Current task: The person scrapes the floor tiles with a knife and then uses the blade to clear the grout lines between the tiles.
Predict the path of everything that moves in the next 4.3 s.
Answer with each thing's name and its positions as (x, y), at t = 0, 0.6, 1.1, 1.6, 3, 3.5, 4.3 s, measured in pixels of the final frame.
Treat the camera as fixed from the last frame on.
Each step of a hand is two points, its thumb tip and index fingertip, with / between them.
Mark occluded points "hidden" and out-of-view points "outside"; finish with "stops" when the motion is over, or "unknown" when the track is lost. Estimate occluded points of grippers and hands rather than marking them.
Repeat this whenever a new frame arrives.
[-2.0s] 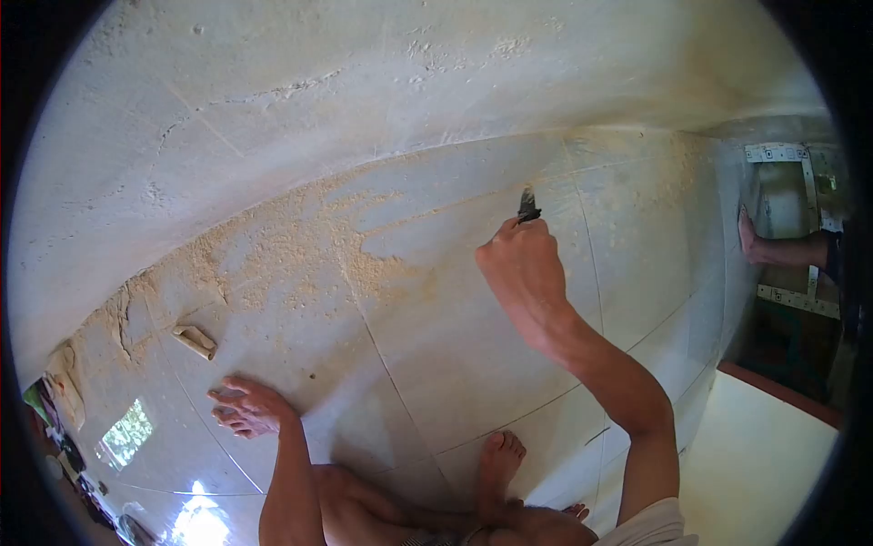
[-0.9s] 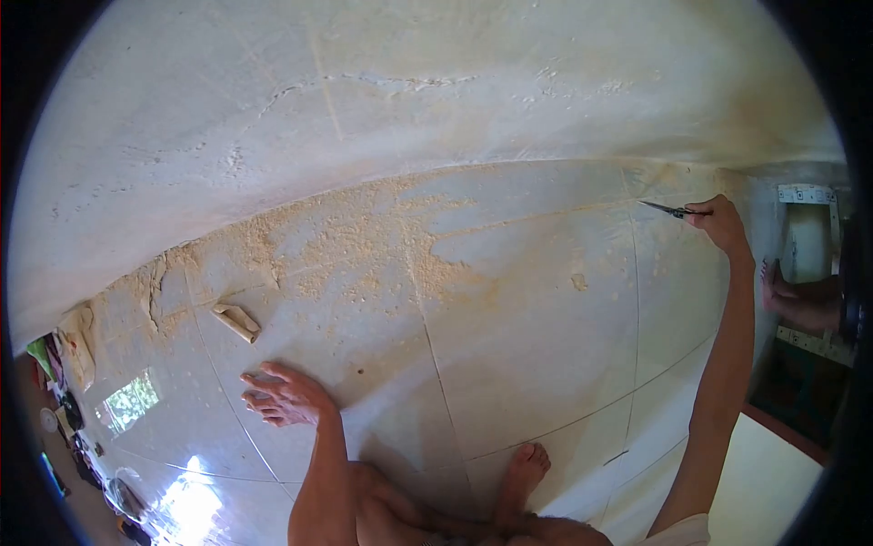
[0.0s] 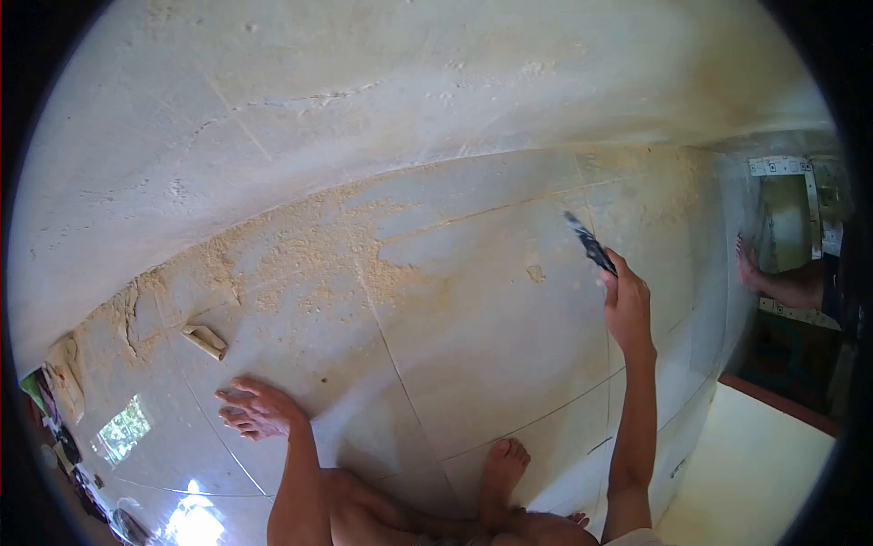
black-handled knife: (592, 246) (587, 270) (568, 284) (562, 273) (496, 191) (348, 226) (548, 181)
right hand: (605, 269)/(602, 252) (591, 297)/(593, 286) (573, 315)/(575, 304) (558, 309)/(561, 295) (491, 220)/(508, 196) (360, 285)/(363, 227) (556, 197)/(558, 196)

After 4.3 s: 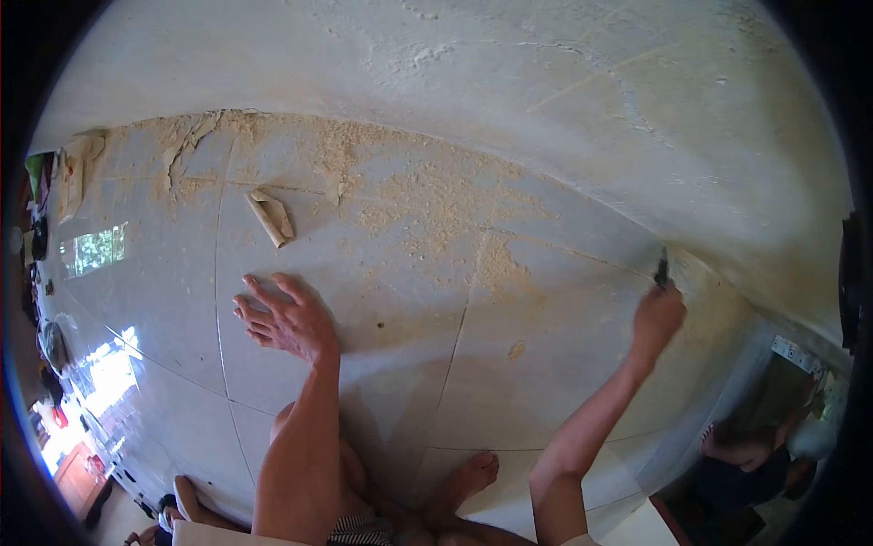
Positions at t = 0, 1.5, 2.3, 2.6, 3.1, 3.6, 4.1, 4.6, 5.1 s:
black-handled knife: (662, 272) (559, 222) (600, 256) (586, 263) (642, 272) (541, 269) (620, 335) (594, 311) (624, 283)
right hand: (661, 288)/(660, 287) (549, 282)/(568, 242) (575, 290)/(598, 268) (583, 311)/(602, 285) (627, 290)/(641, 280) (549, 306)/(561, 274) (620, 363)/(626, 344) (598, 338)/(607, 313) (645, 296)/(639, 279)

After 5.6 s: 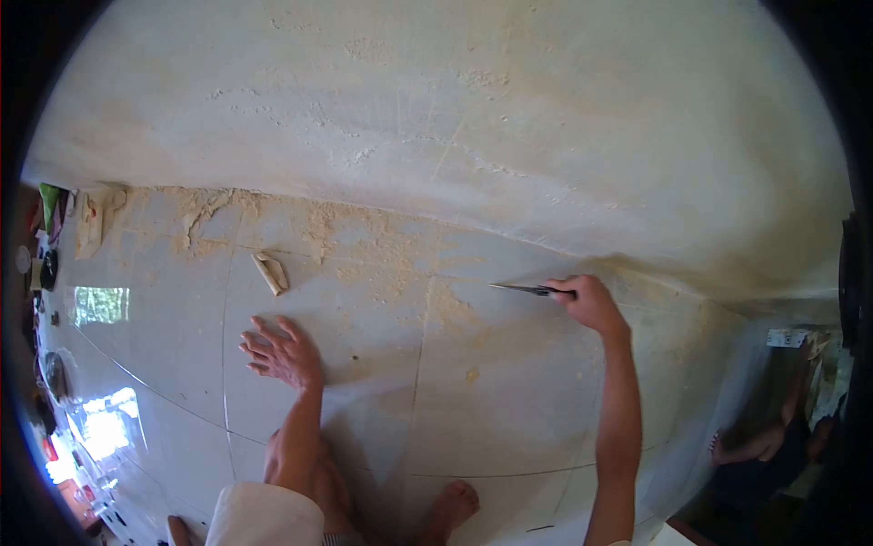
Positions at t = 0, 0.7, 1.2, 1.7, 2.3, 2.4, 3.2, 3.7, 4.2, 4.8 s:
black-handled knife: (539, 291) (568, 304) (549, 307) (592, 327) (512, 327) (505, 328) (513, 335) (460, 327) (531, 332) (482, 321)
right hand: (561, 298)/(552, 283) (577, 315)/(572, 296) (551, 315)/(556, 295) (580, 340)/(579, 340) (515, 356)/(527, 338) (508, 357)/(522, 336) (523, 358)/(525, 337) (485, 346)/(472, 324) (556, 355)/(540, 337) (512, 342)/(492, 321)

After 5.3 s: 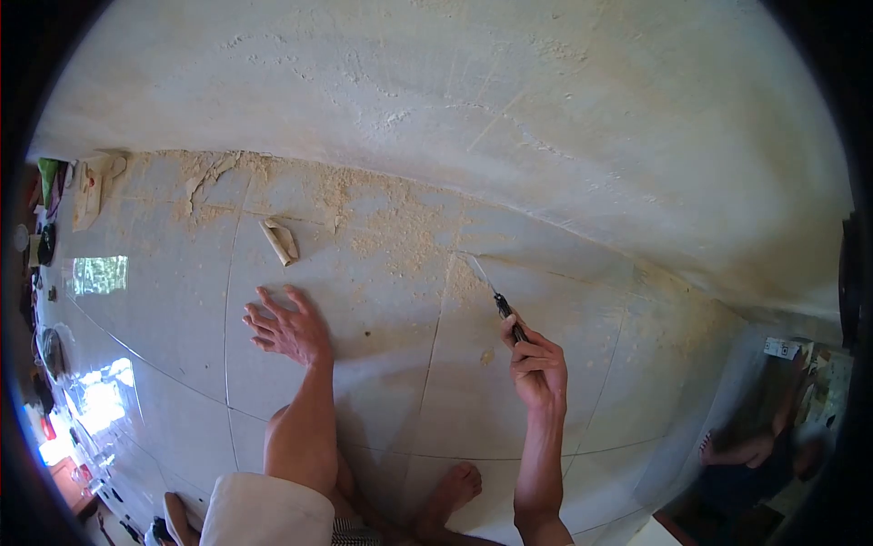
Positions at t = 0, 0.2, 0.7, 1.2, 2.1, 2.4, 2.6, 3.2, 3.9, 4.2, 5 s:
black-handled knife: (503, 306) (509, 299) (596, 319) (624, 289) (613, 307) (584, 304) (468, 295) (586, 286) (526, 258) (516, 269) (623, 341)
right hand: (531, 330)/(511, 308) (540, 323)/(525, 306) (607, 343)/(601, 329) (620, 307)/(632, 293) (612, 334)/(623, 320) (570, 331)/(585, 317) (486, 333)/(495, 307) (589, 319)/(601, 300) (523, 283)/(533, 267) (528, 298)/(530, 279) (615, 361)/(622, 353)

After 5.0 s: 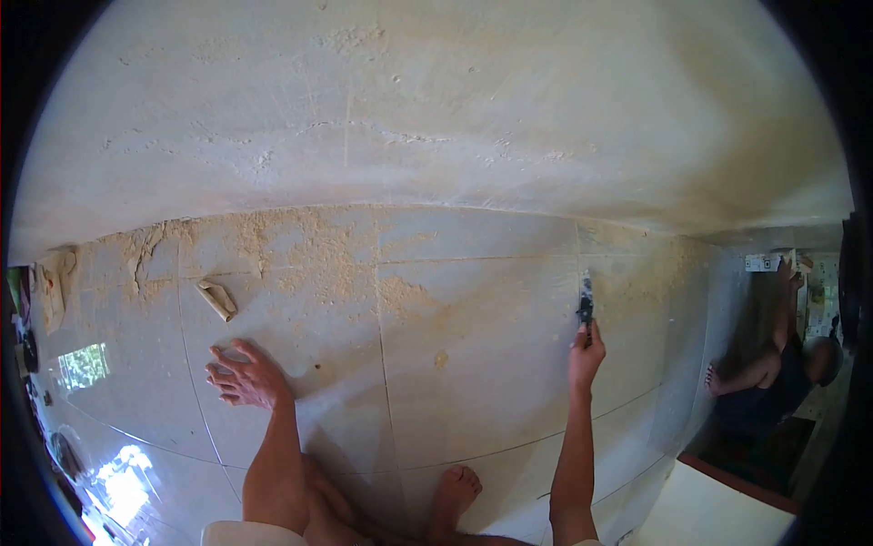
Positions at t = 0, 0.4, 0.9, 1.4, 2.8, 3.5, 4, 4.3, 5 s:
black-handled knife: (585, 306) (553, 315) (514, 333) (525, 304) (542, 325) (545, 306) (551, 321) (566, 318) (581, 308)
right hand: (581, 329)/(587, 318) (563, 338)/(568, 323) (528, 334)/(513, 356) (529, 318)/(539, 330) (551, 333)/(564, 335) (551, 316)/(565, 319) (562, 330)/(572, 336) (575, 329)/(583, 336) (574, 327)/(581, 334)

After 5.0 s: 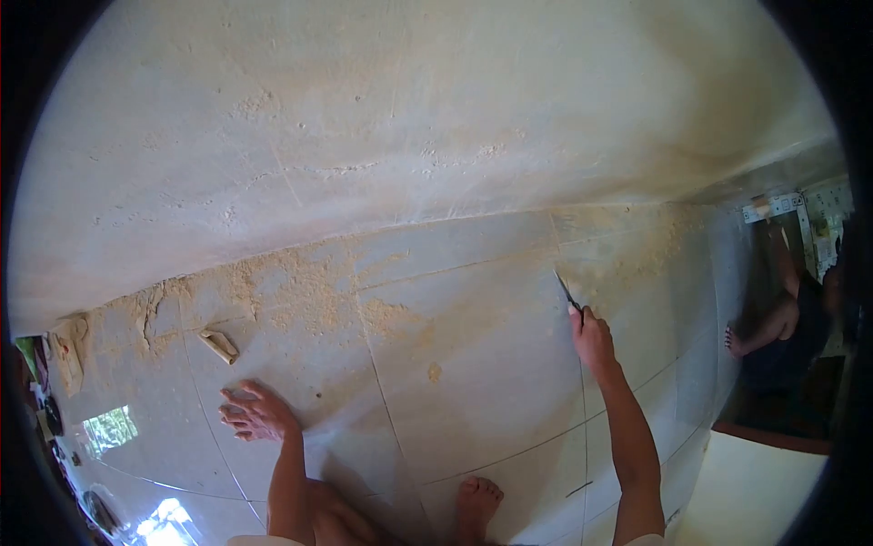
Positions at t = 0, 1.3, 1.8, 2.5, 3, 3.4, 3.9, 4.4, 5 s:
black-handled knife: (570, 298) (563, 300) (574, 310) (574, 313) (551, 328) (578, 297) (570, 294) (563, 284) (559, 283)
right hand: (566, 317)/(576, 323) (563, 317)/(573, 342) (568, 323)/(578, 342) (567, 332)/(576, 347) (557, 337)/(567, 352) (579, 309)/(591, 323) (574, 302)/(588, 320) (561, 291)/(575, 307) (562, 290)/(578, 305)

